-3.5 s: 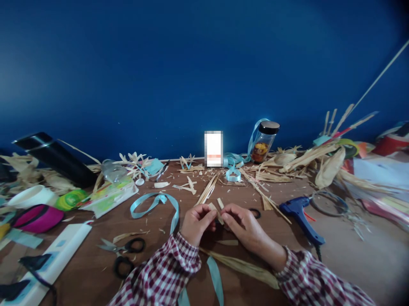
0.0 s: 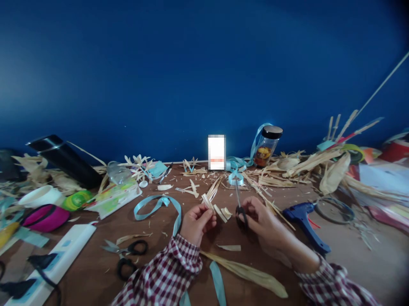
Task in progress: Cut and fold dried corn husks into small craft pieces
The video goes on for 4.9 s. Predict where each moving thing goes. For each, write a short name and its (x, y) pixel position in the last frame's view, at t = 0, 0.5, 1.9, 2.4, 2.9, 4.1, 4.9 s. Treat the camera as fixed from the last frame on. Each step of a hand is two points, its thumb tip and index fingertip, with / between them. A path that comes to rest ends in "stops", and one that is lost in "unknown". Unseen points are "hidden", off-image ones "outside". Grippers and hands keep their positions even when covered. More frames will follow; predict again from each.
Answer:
black-handled scissors: (240, 209) (232, 227) (224, 233) stops
right hand: (241, 214)/(240, 208) (228, 231)/(223, 218) (221, 244)/(220, 237) stops

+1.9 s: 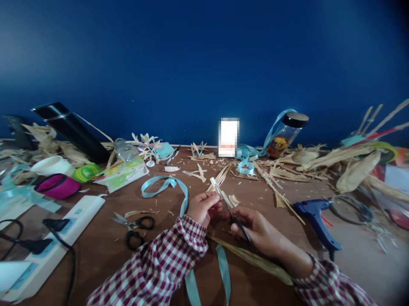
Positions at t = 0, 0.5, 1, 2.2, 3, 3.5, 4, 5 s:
black-handled scissors: (234, 219) (235, 218) (234, 218) (234, 218) (234, 218) (233, 217) (247, 215) (258, 198)
right hand: (230, 229)/(227, 222) (231, 228)/(228, 223) (231, 227)/(228, 223) (231, 226)/(228, 223) (229, 228)/(227, 223) (229, 228)/(227, 222) (242, 219)/(249, 217) (267, 207)/(265, 202)

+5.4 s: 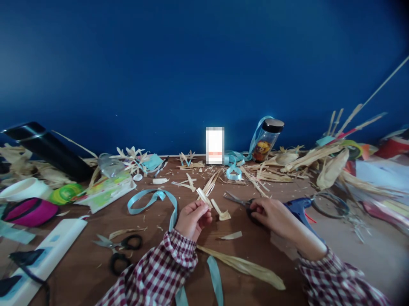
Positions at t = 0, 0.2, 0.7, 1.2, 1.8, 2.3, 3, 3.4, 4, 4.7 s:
folded corn husk strip: (203, 198) (206, 199) (218, 209) (220, 213) (227, 226) (231, 235) (222, 221) (224, 217) (222, 213) (193, 192)
left hand: (211, 205)/(206, 208) (215, 208)/(208, 211) (225, 218)/(217, 220) (225, 222)/(217, 223) (229, 235)/(222, 235) (232, 248)/(225, 245) (231, 228)/(224, 229) (233, 228)/(225, 233) (222, 212)/(219, 218) (192, 193)/(192, 193)
right hand: (257, 213)/(253, 211) (248, 205)/(248, 206) (226, 222)/(225, 228) (230, 220)/(230, 227) (234, 213)/(233, 219) (243, 203)/(241, 208) (225, 227)/(224, 222) (228, 219)/(228, 224) (234, 207)/(234, 215) (228, 216)/(225, 212)

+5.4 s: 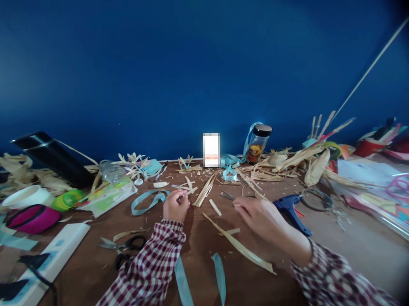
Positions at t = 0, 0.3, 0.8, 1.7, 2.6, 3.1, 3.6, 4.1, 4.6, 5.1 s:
wide corn husk: (205, 190) (205, 190) (205, 190) (205, 190) (205, 190) (205, 190) (205, 190) (208, 190) (219, 189) (216, 193)
left hand: (187, 197)/(188, 192) (187, 196)/(186, 190) (186, 193)/(185, 189) (225, 207)/(224, 212) (203, 213)/(208, 210) (197, 210)/(199, 203) (193, 207)/(196, 205) (203, 200)/(204, 202) (218, 200)/(215, 200) (215, 199)/(212, 205)
right hand: (239, 208)/(236, 211) (221, 241)/(209, 238) (267, 162)/(258, 158) (222, 184)/(211, 192) (212, 226)/(205, 208) (277, 168)/(279, 167) unknown

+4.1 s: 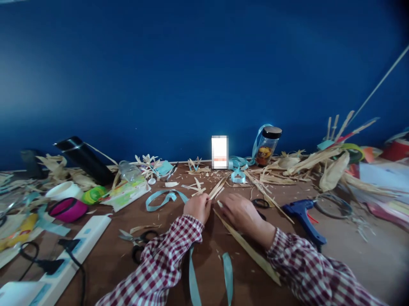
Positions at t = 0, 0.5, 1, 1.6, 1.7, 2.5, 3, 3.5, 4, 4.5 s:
wide corn husk: (216, 190) (227, 189) (224, 192) (224, 194) (224, 194) (224, 193) (223, 193) (226, 189) (203, 179) (204, 183)
short corn husk strip: (220, 204) hidden hidden hidden hidden hidden hidden hidden (220, 204) (225, 194)
left hand: (211, 200)/(212, 202) (225, 200)/(222, 200) (222, 200)/(220, 205) (220, 201)/(219, 206) (220, 202)/(218, 205) (220, 200)/(216, 201) (218, 202)/(215, 194) (219, 200)/(217, 201) (204, 194)/(201, 193) (211, 196)/(206, 195)
right hand: (223, 207)/(222, 210) (229, 195)/(226, 197) (227, 198)/(231, 199) (232, 195)/(235, 198) (232, 196)/(234, 198) (234, 193)/(234, 197) (234, 194)/(235, 197) (230, 195)/(231, 195) (225, 210)/(226, 213) (229, 199)/(227, 196)

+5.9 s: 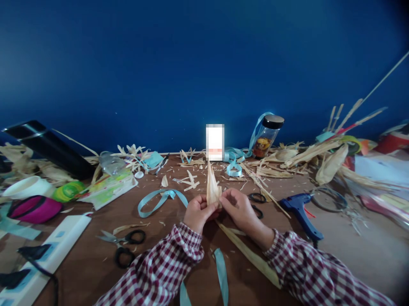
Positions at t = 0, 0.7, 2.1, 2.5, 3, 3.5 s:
wide corn husk: (212, 188) (211, 188) (218, 190) (217, 191) (217, 195) (213, 192)
left hand: (221, 202)/(213, 201) (222, 205)/(213, 200) (222, 204)/(218, 200) (219, 204)/(215, 199) (218, 203)/(216, 201) (213, 198)/(210, 200)
right hand: (221, 198)/(222, 201) (219, 200)/(221, 202) (219, 198)/(223, 199) (219, 199)/(223, 200) (219, 200)/(222, 202) (229, 189)/(231, 194)

